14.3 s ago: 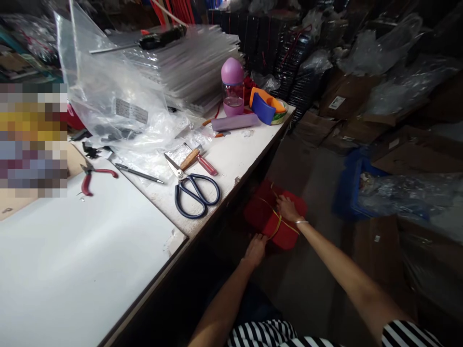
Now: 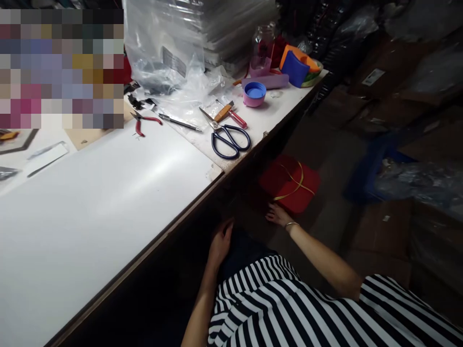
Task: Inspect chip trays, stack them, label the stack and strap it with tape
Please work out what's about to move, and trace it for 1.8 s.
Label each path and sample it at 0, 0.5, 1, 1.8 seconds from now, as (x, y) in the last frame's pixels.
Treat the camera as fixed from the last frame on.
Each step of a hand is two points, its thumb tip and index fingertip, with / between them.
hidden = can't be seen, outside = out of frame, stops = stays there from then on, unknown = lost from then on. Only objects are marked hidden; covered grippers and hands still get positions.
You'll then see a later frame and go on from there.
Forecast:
yellow strap: (299, 184) (300, 184) (299, 184) (314, 185)
left hand: (232, 223)/(235, 218) (234, 221)/(237, 217) (232, 223)/(236, 218) (276, 220)/(277, 218)
right hand: (266, 204)/(266, 204) (266, 200)/(268, 200) (270, 200)/(273, 199) (307, 163)/(306, 168)

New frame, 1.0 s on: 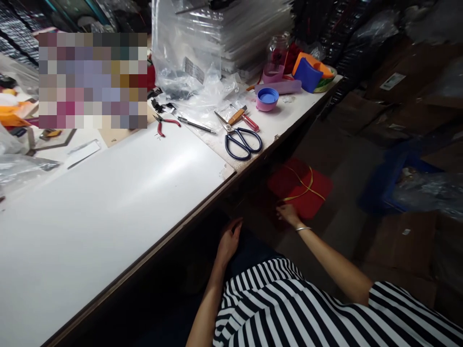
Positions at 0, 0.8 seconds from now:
yellow strap: (307, 188) (324, 190)
left hand: (240, 222)/(243, 218) (284, 222)/(285, 220)
right hand: (278, 203)/(280, 202) (317, 167)/(316, 172)

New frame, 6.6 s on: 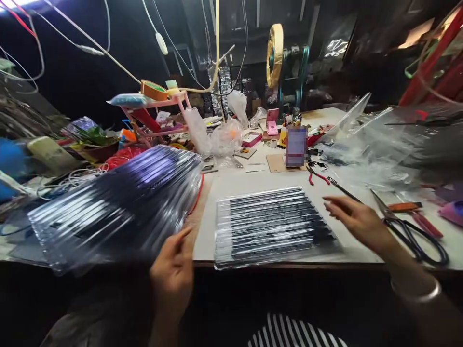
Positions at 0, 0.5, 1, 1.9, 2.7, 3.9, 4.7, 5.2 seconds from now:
clear tray of black chips: (273, 229) (273, 229) (273, 229) (273, 229) (270, 221) (279, 248) (280, 244) (284, 247)
clear plastic tray lid: (268, 222) (271, 218) (219, 137) (147, 179) stops
left hand: (207, 242)/(204, 227) (229, 218)/(224, 206) (198, 199)/(184, 184) (216, 212)/(213, 196) (228, 225)/(216, 213) (217, 219)/(222, 208) (217, 223)/(216, 207) (219, 223)/(218, 210)
right hand: (324, 203)/(320, 198) (314, 219)/(310, 206) (341, 207)/(340, 189) (331, 219)/(324, 212) (332, 221)/(325, 211) (349, 222)/(344, 211) (326, 217)/(319, 212) (327, 224)/(328, 216)

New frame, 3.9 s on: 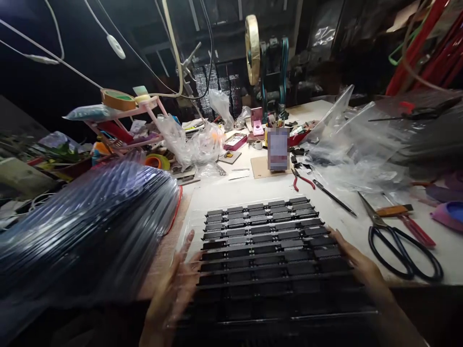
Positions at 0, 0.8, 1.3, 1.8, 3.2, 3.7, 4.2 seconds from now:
clear tray of black chips: (264, 265) (266, 258) (270, 262) (259, 264) (253, 260) (265, 255) (263, 255)
left hand: (183, 250)/(194, 232) (188, 250)/(190, 229) (190, 250)/(193, 231) (189, 250)/(194, 231) (173, 246)/(186, 228) (184, 257)/(185, 229) (183, 261)/(183, 230)
right hand: (330, 242)/(326, 227) (308, 233)/(301, 227) (310, 240)/(311, 230) (305, 236)/(296, 219) (296, 234)/(291, 227) unknown

